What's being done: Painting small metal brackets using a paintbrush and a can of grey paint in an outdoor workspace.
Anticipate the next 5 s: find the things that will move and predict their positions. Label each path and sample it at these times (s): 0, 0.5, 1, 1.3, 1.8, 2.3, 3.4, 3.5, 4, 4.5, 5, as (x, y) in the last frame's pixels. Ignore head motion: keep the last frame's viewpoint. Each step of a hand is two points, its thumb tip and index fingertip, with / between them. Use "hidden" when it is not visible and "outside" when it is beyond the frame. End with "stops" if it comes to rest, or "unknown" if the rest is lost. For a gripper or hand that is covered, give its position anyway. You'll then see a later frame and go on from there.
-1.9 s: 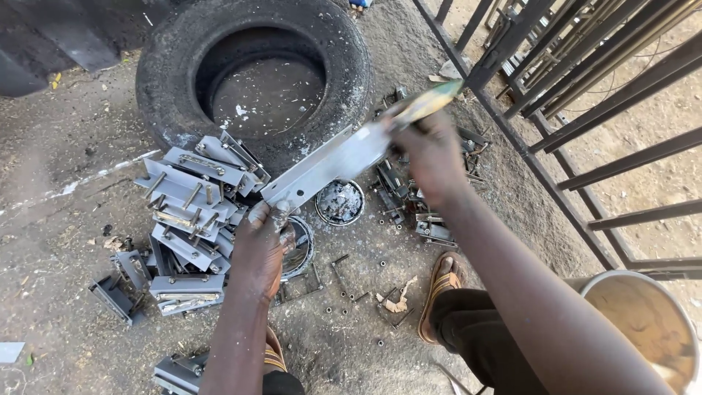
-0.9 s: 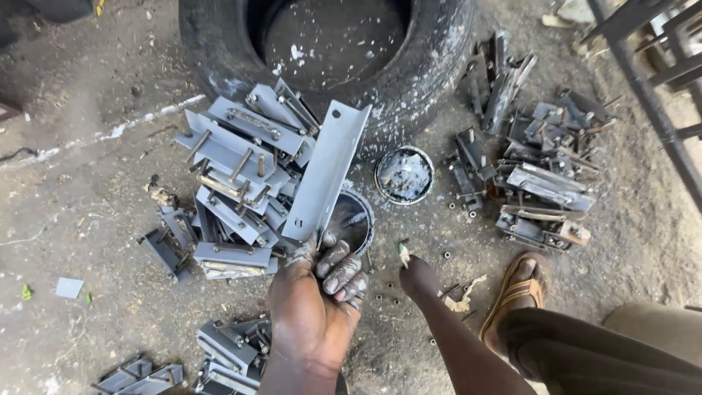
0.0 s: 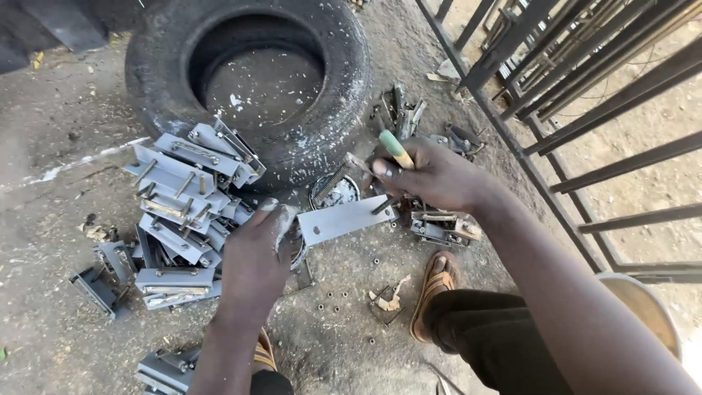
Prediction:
paintbrush with green-tipped handle: (398, 156) (394, 162) (379, 177) (358, 192) (347, 217) (353, 200) (347, 244) (346, 250) (342, 259) (438, 136) (353, 206)
grey angle bracket: (346, 219) (340, 210) (330, 209) (326, 209) (321, 217) (329, 240) (366, 269) (364, 271) (370, 285) (335, 235) (218, 184)
metal clamp plate with two bolts: (360, 176) (355, 178) (341, 195) (328, 207) (307, 210) (327, 245) (364, 273) (364, 275) (348, 293) (319, 241) (210, 190)
left hand: (283, 244)/(291, 218) (272, 240)/(287, 211) (271, 236)/(285, 209) (274, 236)/(281, 207) (269, 224)/(278, 213) (278, 207)/(289, 216) (325, 274)/(322, 255) (328, 275)/(324, 257) (337, 286)/(337, 277) (323, 261)/(323, 254) (243, 215)/(224, 220)
right hand: (378, 173)/(377, 188) (378, 179)/(379, 194) (356, 183)/(361, 192) (363, 207)/(351, 177) (347, 220)/(339, 208) (348, 234)/(341, 228) (359, 252)/(364, 247) (360, 255)/(364, 247) (361, 258)/(358, 249) (425, 112)/(400, 137) (333, 197)/(337, 205)

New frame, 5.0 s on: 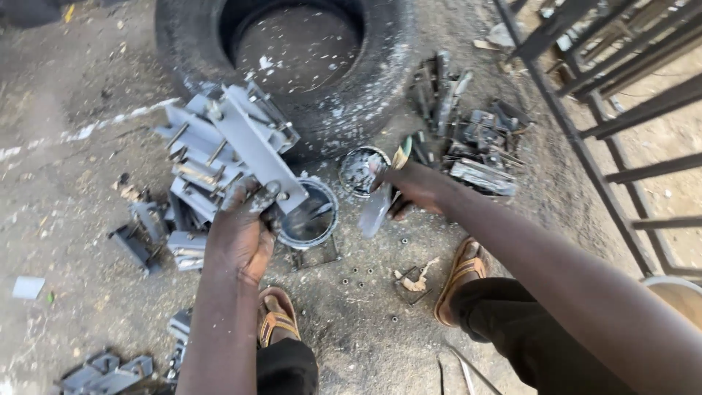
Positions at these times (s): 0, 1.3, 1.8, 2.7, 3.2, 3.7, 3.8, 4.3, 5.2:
paintbrush with green-tipped handle: (391, 181) (326, 217) (416, 139) (404, 160) (404, 183) (389, 187) (403, 186) (432, 142) (439, 214)
grey angle bracket: (254, 148) (198, 141) (275, 156) (319, 162) (311, 160) (312, 165) (313, 166) (317, 157) (326, 149)
metal clamp plate with two bolts: (244, 154) (195, 146) (276, 154) (320, 158) (310, 158) (312, 161) (314, 162) (311, 155) (309, 197)
left hand: (280, 185)/(260, 189) (223, 181)/(209, 175) (280, 192)/(276, 190) (323, 195)/(318, 192) (314, 195)/(308, 193) (320, 198)/(314, 197) (318, 198)/(312, 196) (315, 190)/(311, 188) (326, 198)/(324, 185)
right hand: (371, 170)/(373, 179) (322, 225)/(337, 228) (400, 142)/(397, 125) (389, 166)/(388, 155) (389, 194)/(388, 182) (385, 198)/(383, 184) (393, 198)/(391, 185) (417, 156)/(413, 139) (422, 230)/(402, 210)

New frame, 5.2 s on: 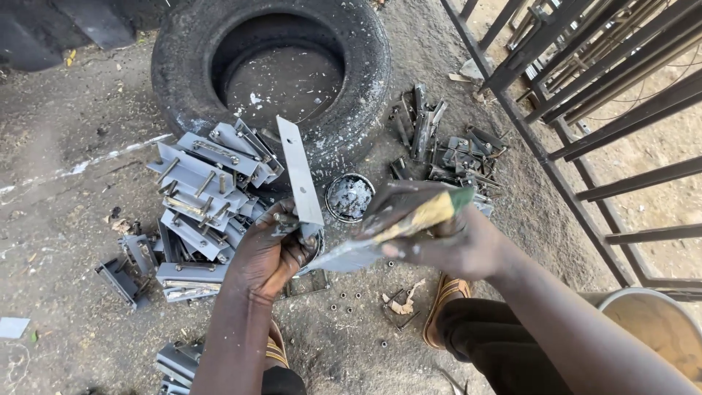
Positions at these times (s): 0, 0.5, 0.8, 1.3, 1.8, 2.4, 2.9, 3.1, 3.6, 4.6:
paintbrush with green-tipped handle: (395, 228) (406, 173) (404, 176) (400, 219) (389, 297) (457, 177) (442, 182) (439, 184) (412, 186) (388, 201)
grey angle bracket: (299, 176) (348, 204) (332, 194) (323, 185) (317, 177) (320, 172) (333, 172) (339, 176) (347, 182) (344, 198)
metal clamp plate with two bolts: (285, 219) (317, 242) (303, 223) (305, 188) (294, 175) (304, 176) (312, 177) (316, 179) (342, 181) (337, 191)
metal clamp plate with two bolts: (398, 312) (398, 312) (398, 312) (398, 312) (400, 276) (404, 164) (390, 176) (386, 178) (347, 183) (337, 191)
left hand: (301, 221)/(300, 208) (333, 234)/(336, 219) (324, 237)/(329, 221) (321, 225)/(319, 215) (315, 214)/(317, 205) (324, 208)/(323, 200) (327, 214)/(329, 204) (330, 216)/(331, 207) (337, 225)/(335, 213) (329, 221)/(323, 205)
right hand: (380, 243)/(362, 226) (392, 181)/(389, 174) (399, 188)/(384, 172) (398, 228)/(406, 234) (390, 303)/(392, 299) (426, 167)/(409, 151) (415, 172)/(399, 151) (406, 173)/(391, 156) (376, 181)/(378, 171) (352, 199)/(356, 198)

